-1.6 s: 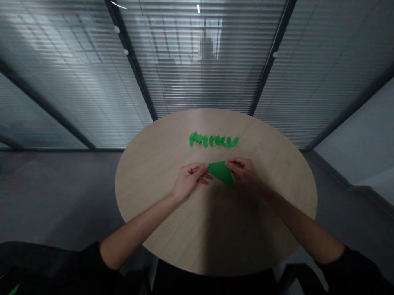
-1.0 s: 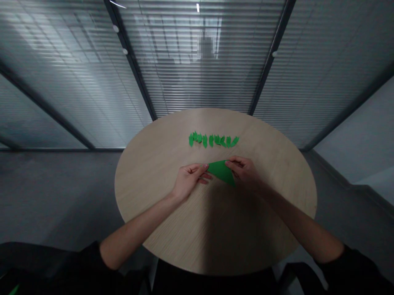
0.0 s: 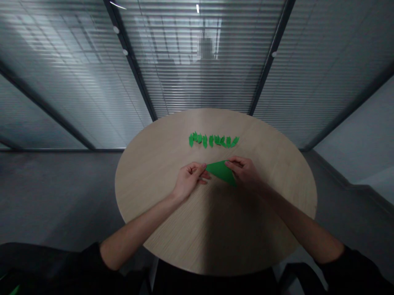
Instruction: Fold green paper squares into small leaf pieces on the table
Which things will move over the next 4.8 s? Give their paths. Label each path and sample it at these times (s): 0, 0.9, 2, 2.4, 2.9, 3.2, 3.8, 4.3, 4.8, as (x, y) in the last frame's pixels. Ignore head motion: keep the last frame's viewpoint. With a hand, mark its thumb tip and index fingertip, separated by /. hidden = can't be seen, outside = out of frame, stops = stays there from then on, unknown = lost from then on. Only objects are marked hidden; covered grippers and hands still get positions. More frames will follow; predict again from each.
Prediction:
left hand: (207, 164)/(206, 172) (214, 170)/(214, 176) (209, 167)/(211, 173) (211, 167)/(211, 173) (212, 168)/(210, 175) (212, 167)/(211, 174) (216, 171)/(213, 177) (214, 168)/(210, 177) (223, 182)/(219, 183)

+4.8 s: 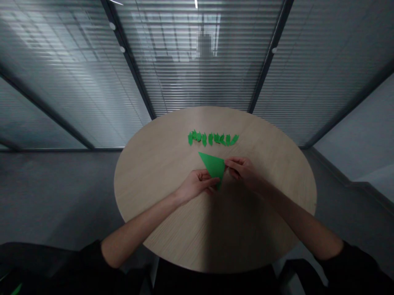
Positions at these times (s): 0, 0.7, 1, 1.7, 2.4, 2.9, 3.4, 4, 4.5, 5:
green folded paper triangle: (215, 166) (216, 165) (217, 164) (215, 169) (216, 168) (213, 174) (218, 176) stops
left hand: (222, 180)/(219, 181) (224, 185)/(219, 184) (224, 183)/(219, 184) (224, 182)/(212, 168) (218, 171)/(214, 165) (212, 169)/(214, 169) (215, 171)/(215, 170) stops
right hand: (224, 161)/(225, 169) (225, 160)/(227, 167) (226, 159)/(226, 167) (217, 170)/(220, 173) (220, 166)/(223, 167) (220, 169)/(219, 170) (221, 169)/(222, 178) (219, 171)/(221, 173) (217, 174)/(220, 174) (218, 175)/(220, 173)

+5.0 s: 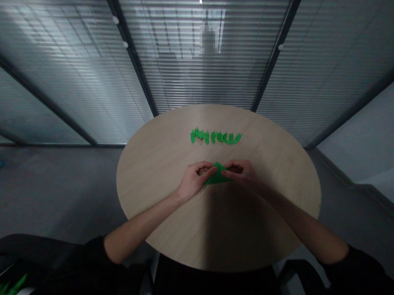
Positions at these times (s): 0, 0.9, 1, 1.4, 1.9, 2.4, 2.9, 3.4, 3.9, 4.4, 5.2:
left hand: (220, 169)/(218, 170) (220, 169)/(217, 174) (220, 169)/(217, 174) (220, 169)/(217, 174) (217, 170)/(217, 163) (217, 172)/(220, 166) (217, 172)/(221, 167) (218, 172)/(221, 166) (218, 172)/(221, 167) (220, 171)/(219, 171) (218, 171)/(214, 179)
right hand: (221, 174)/(222, 172) (221, 170)/(222, 175) (221, 170)/(223, 174) (221, 169)/(223, 174) (222, 169)/(224, 173) (221, 170)/(221, 172) (221, 170)/(222, 172) (221, 170)/(222, 173) (221, 170)/(222, 172) (221, 170)/(222, 173) (226, 161)/(228, 165)

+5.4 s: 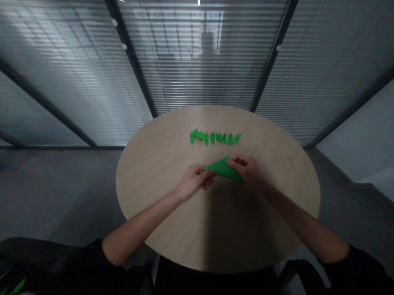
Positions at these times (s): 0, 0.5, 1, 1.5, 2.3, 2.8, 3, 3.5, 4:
green folded paper triangle: (225, 170) (224, 172) (220, 179) (218, 170) (214, 173) (214, 173) (213, 171) (215, 178) (220, 178)
left hand: (216, 171)/(213, 178) (220, 168)/(215, 170) (221, 172)/(217, 174) (213, 171)/(213, 173) (214, 162)/(214, 170) (224, 179)/(219, 182) (223, 175)/(218, 180) (217, 168)/(213, 171) (215, 179)/(218, 176)
right hand: (226, 161)/(227, 164) (223, 164)/(225, 167) (220, 171)/(221, 174) (223, 164)/(227, 166) (219, 172)/(223, 178) (219, 175)/(222, 180) (219, 172)/(223, 178) (220, 177)/(225, 181) (226, 175)/(230, 178)

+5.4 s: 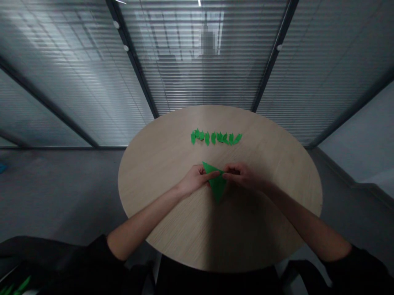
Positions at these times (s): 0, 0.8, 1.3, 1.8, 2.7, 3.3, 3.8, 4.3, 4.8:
green folded paper triangle: (217, 179) (218, 179) (219, 179) (218, 177) (218, 175) stops
left hand: (221, 173)/(214, 181) (217, 164)/(213, 170) (209, 155)/(207, 163) (223, 176)/(223, 178) (225, 179)/(218, 185) (227, 184)/(210, 189) (228, 192)/(208, 192) (228, 196)/(209, 194) (224, 176)/(218, 180)
right hand: (221, 176)/(226, 179) (223, 176)/(229, 178) (223, 175)/(229, 177) (224, 173)/(229, 176) (224, 172)/(230, 175) stops

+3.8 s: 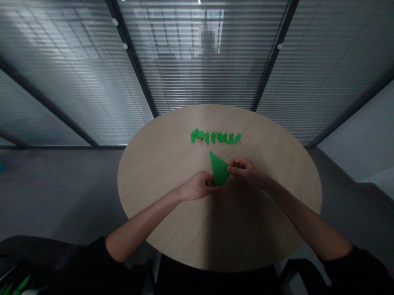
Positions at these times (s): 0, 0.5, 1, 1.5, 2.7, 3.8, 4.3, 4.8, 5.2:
green folded paper triangle: (220, 170) (219, 171) (219, 172) (220, 180) (220, 175) (220, 177) (220, 174) stops
left hand: (227, 191)/(207, 191) (228, 195)/(209, 194) (224, 175)/(217, 180) (215, 163)/(212, 171) (220, 168)/(212, 178) (211, 160)/(207, 166) (223, 173)/(216, 181) (225, 193)/(210, 198) (225, 198)/(207, 198)

